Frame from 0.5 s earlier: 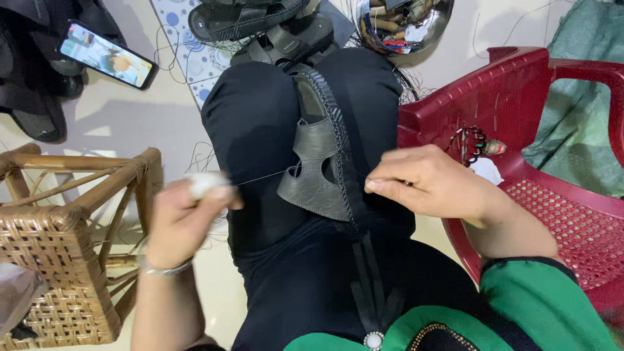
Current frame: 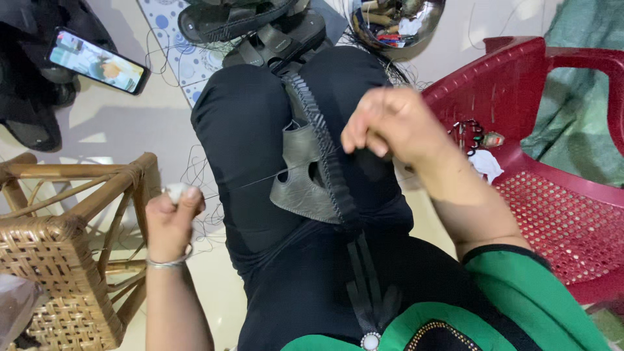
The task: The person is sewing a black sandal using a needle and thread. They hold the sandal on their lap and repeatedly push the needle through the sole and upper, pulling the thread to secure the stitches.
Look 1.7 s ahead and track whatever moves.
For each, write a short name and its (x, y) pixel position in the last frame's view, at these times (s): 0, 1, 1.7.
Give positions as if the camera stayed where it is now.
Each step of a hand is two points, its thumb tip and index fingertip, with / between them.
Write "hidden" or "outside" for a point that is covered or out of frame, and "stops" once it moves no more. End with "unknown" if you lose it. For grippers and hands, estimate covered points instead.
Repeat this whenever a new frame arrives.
black sandal: (312, 156) (321, 153) (323, 163)
left hand: (194, 189)/(200, 209) (338, 194)/(315, 110) (323, 164)/(305, 115)
right hand: (367, 97)/(361, 120) (399, 162)/(352, 137) (354, 152)/(353, 144)

